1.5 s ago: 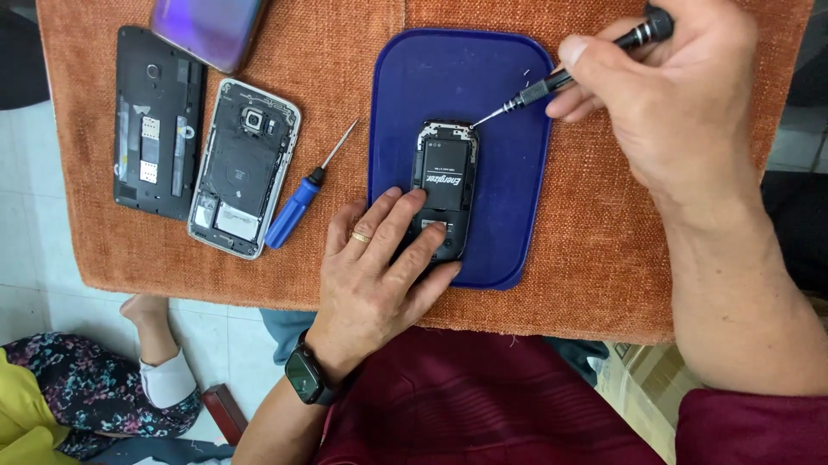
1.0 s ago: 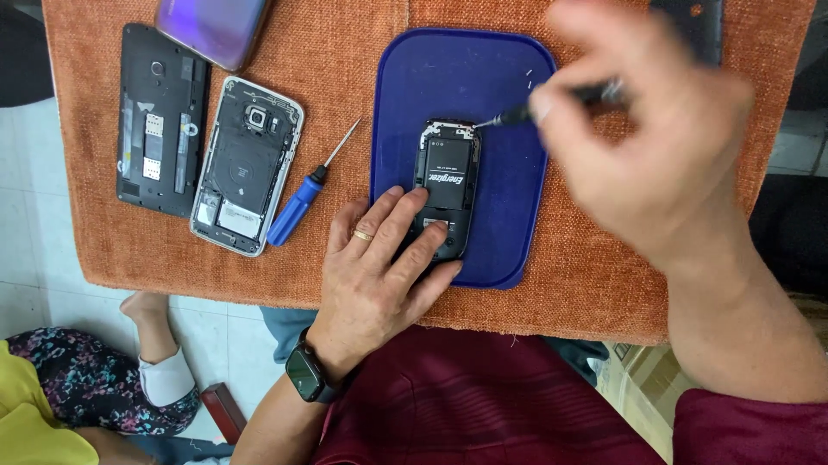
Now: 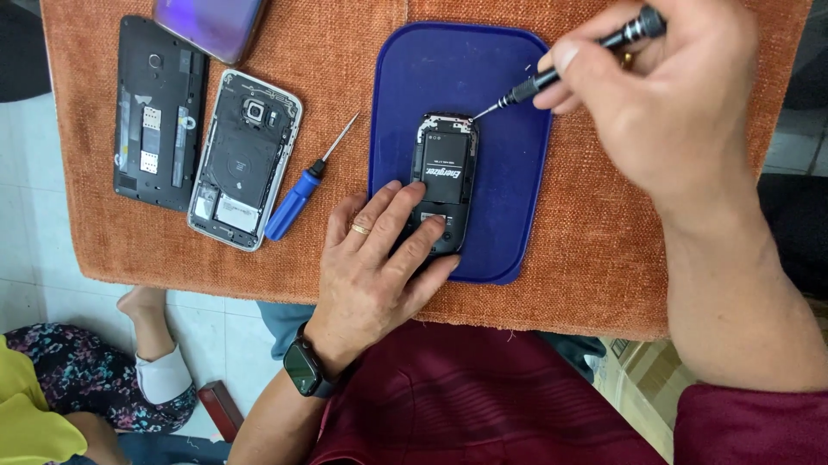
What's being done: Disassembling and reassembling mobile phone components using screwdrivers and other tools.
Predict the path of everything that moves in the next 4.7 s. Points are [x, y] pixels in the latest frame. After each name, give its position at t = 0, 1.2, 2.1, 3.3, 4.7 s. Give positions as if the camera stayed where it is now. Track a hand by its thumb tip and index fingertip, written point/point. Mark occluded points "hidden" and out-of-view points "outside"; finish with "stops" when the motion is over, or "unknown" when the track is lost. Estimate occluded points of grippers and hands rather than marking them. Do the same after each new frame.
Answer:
black Energizer keypad phone: [442, 183] [442, 183] [442, 183] [442, 183] [458, 163]
black precision screwdriver: [569, 67] [555, 65] [552, 81] [492, 96] [541, 75]
left hand: [460, 254]/[440, 224] [461, 253]/[441, 225] [455, 104]/[439, 114] unknown
right hand: [562, 33]/[554, 54] [555, 36]/[560, 19] [551, 53]/[551, 61] [561, 94]/[530, 98] [553, 24]/[549, 38]

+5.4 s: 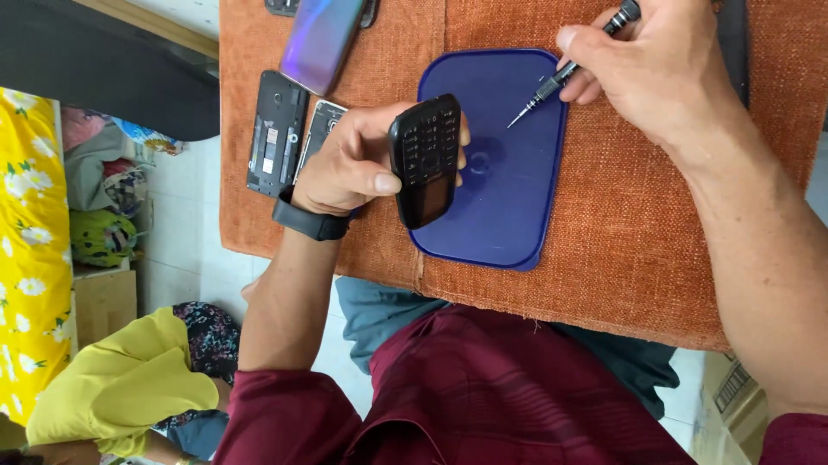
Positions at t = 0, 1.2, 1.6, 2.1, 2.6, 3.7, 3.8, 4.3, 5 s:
black Energizer keypad phone: [426, 160] [458, 174] [449, 171] [445, 166] [449, 161] [451, 158] [452, 158] [455, 155] [444, 154]
black precision screwdriver: [572, 67] [537, 173] [530, 174] [523, 172] [521, 168] [521, 167] [519, 165] [519, 165] [558, 123]
left hand: [395, 186]/[452, 124] [454, 202]/[464, 147] [461, 189]/[444, 151] [459, 186]/[440, 146] [458, 185]/[443, 148] [457, 181]/[444, 148] [456, 181]/[443, 148] [458, 180]/[445, 148] [448, 171]/[436, 143]
right hand: [564, 30]/[570, 52] [509, 162]/[505, 155] [508, 164]/[502, 153] [497, 162]/[495, 158] [497, 157]/[495, 164] [498, 155]/[494, 167] [499, 155]/[496, 169] [493, 157]/[491, 169] [515, 105]/[506, 107]

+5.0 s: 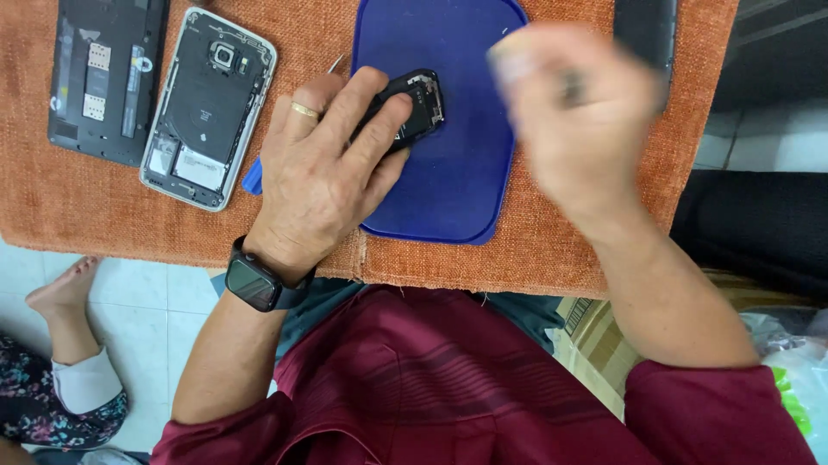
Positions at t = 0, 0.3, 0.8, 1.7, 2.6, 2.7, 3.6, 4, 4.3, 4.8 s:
black Energizer keypad phone: [409, 114] [406, 115] [391, 113] [415, 118] [422, 117] [423, 118] [422, 116] [425, 118] [419, 121] [418, 121]
black precision screwdriver: [567, 88] [534, 124] [548, 145] [554, 104] [550, 114] [548, 113] [544, 117] stops
left hand: [409, 135]/[399, 99] [399, 132]/[406, 85] [390, 122]/[371, 55] [412, 122]/[405, 82] [421, 128]/[416, 88] [422, 128]/[415, 88] [419, 125]/[415, 87] [416, 117]/[421, 99] [416, 123]/[403, 94] [417, 121]/[403, 93]
right hand: [520, 60]/[503, 61] [555, 101]/[544, 58] [474, 106]/[505, 99] [506, 87]/[498, 101] [500, 95]/[497, 108] [499, 95]/[496, 108] [497, 97]/[492, 109] [490, 99]/[487, 112] [498, 98]/[491, 112] [498, 98]/[491, 110]

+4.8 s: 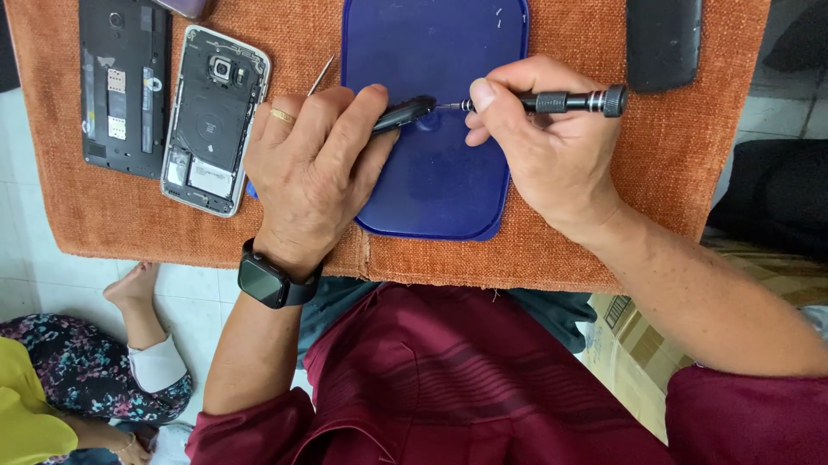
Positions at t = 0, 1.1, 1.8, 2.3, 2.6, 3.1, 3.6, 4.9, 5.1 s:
black Energizer keypad phone: [399, 115] [366, 133] [416, 159] [412, 170] [414, 171] stops
black precision screwdriver: [533, 102] [546, 92] [576, 66] [559, 113] [555, 114] [551, 113] [565, 120] [529, 148] [534, 147]
left hand: [398, 115]/[378, 88] [390, 148]/[369, 96] [443, 169]/[428, 117] [443, 211]/[414, 127] [442, 209]/[418, 129] [457, 216]/[443, 143] [460, 207]/[443, 133] [464, 187]/[425, 131] [458, 177]/[424, 129]
right hand: [479, 84]/[475, 97] [491, 80]/[499, 80] [555, 51]/[554, 63] [515, 102]/[519, 116] [509, 104]/[515, 119] [504, 104]/[508, 120] [526, 118]/[520, 114] [495, 148]/[488, 130] [504, 146]/[495, 130]

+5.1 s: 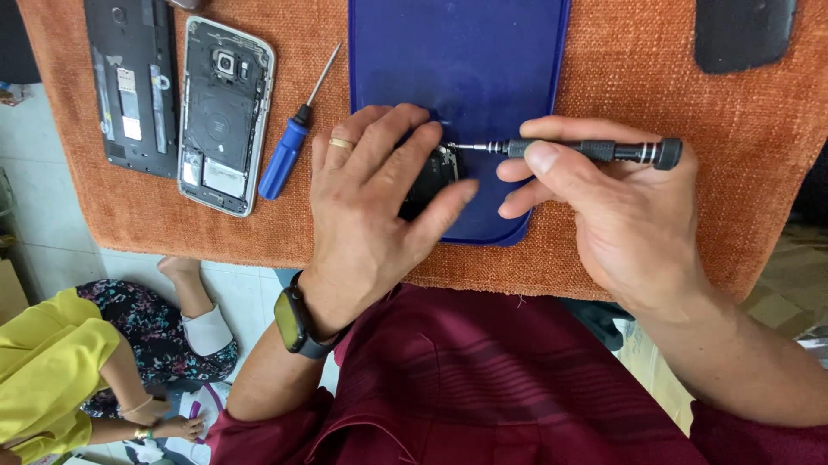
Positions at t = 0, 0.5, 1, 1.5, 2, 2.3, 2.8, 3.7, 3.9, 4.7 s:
black Energizer keypad phone: [432, 178] [444, 186] [450, 191] [450, 191] [450, 191] [450, 191] [450, 191] [411, 177] stops
black precision screwdriver: [567, 150] [572, 147] [577, 165] [578, 168] [581, 180] [579, 184] [557, 193] [534, 127] [531, 130] [505, 133]
left hand: [476, 184]/[438, 130] [460, 162]/[459, 148] [468, 159]/[454, 153] [464, 153]/[451, 152] [462, 164]/[455, 153] [461, 165]/[455, 156] [458, 149]/[449, 149] [451, 200]/[404, 142] stops
right hand: [531, 149]/[522, 128] [548, 147]/[532, 131] [544, 164]/[542, 145] [538, 167]/[539, 151] [538, 174]/[546, 158] [535, 180]/[543, 162] [485, 177]/[507, 168] [463, 121]/[477, 123] [461, 123]/[473, 125] [442, 135]/[446, 135]

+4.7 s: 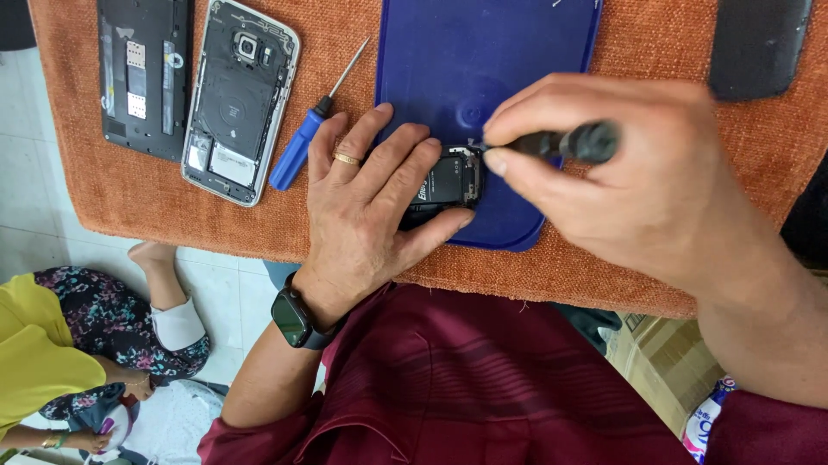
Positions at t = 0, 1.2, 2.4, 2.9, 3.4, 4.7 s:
black Energizer keypad phone: [440, 181] [445, 195] [450, 193] [451, 190] [453, 188] [453, 170]
black precision screwdriver: [549, 143] [683, 116] [652, 118] [655, 118] [653, 114] [587, 81]
left hand: [477, 210]/[437, 147] [481, 208]/[431, 156] [487, 209]/[433, 148] [486, 205]/[436, 147] [489, 204]/[438, 146] [483, 188]/[446, 134]
right hand: [483, 141]/[490, 141] [627, 124]/[640, 82] [580, 124]/[589, 98] [583, 122]/[587, 102] [576, 111]/[576, 101] [540, 77]/[535, 83]

